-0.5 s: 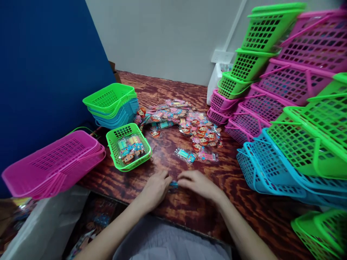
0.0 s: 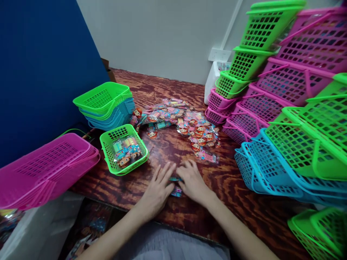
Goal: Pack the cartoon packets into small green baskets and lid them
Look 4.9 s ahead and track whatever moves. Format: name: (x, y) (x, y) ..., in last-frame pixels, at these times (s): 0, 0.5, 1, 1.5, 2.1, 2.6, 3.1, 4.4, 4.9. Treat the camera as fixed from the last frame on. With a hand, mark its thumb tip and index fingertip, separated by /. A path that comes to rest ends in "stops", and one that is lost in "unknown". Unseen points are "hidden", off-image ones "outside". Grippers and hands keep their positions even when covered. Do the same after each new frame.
stack of blue cartoon packets: (177, 191) (181, 186) (179, 187) (182, 197) (188, 192) (187, 191) hidden (180, 193) (177, 191)
pink cartoon packet: (206, 157) (205, 156) (211, 169) hidden hidden hidden hidden hidden hidden
yellow and pink cartoon packet: hidden hidden hidden hidden hidden hidden (185, 152) (190, 172) (190, 172)
pink and blue cartoon packet: hidden hidden hidden hidden hidden hidden (169, 139) (167, 164) (167, 164)
left hand: (169, 188)/(171, 188) (168, 188)/(179, 180) (167, 188)/(170, 189) (172, 190)/(177, 189) (175, 187)/(181, 186) (171, 186)/(177, 187) unknown
right hand: (180, 178)/(176, 176) (207, 163)/(208, 161) (212, 165)/(209, 167) (181, 181)/(175, 175) (192, 183)/(187, 188) (191, 126)/(190, 127) (182, 146)/(181, 135) (183, 151)/(184, 149) (180, 150)/(173, 143)

